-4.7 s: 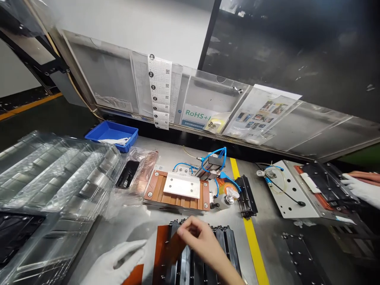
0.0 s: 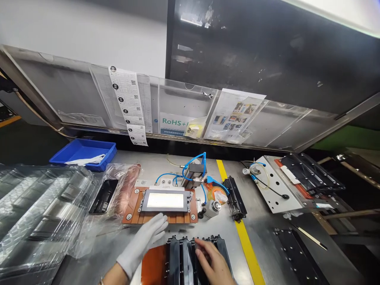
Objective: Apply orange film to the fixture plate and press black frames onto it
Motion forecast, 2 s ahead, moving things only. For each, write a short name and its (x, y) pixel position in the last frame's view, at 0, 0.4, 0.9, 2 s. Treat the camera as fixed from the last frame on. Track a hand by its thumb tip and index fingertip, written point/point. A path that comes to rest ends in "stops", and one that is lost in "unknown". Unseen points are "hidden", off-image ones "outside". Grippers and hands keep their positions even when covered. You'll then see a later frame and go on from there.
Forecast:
black frame with window: (166, 200) (166, 201) (166, 200) (149, 262)
left hand: (163, 220)/(166, 215) (171, 218)/(170, 196) (146, 200)/(144, 199) unknown
right hand: (199, 249)/(193, 240) (200, 218)/(197, 206) (190, 208)/(190, 204) (176, 277)/(170, 255)

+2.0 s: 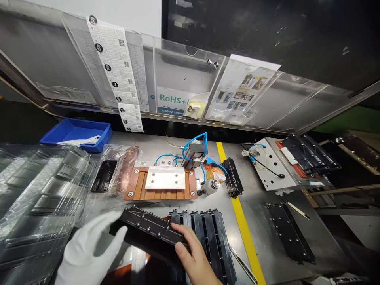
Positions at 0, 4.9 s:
black frame with window: (151, 232) (139, 253)
right hand: (177, 243)/(171, 226) (171, 235)/(154, 221)

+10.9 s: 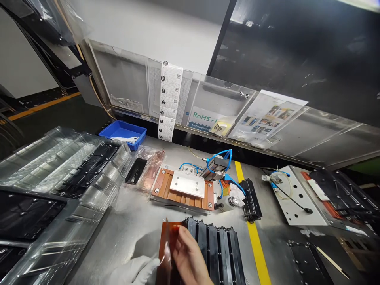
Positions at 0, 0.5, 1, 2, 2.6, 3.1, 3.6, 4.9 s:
orange film sheet: (171, 244) (196, 215) (218, 215) (189, 195) (187, 187) (188, 184) stops
right hand: (180, 231)/(177, 230) (217, 210)/(215, 207) (223, 207)/(222, 211) (208, 192)/(210, 203) (201, 184)/(202, 191) (214, 197)/(216, 199) (225, 204)/(223, 199) (228, 243)/(222, 241)

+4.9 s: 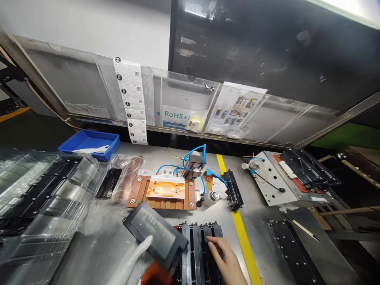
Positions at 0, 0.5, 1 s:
black frame with window: hidden (164, 203) (167, 188)
right hand: (210, 241)/(205, 240) (206, 242)/(201, 241) (199, 234)/(194, 234)

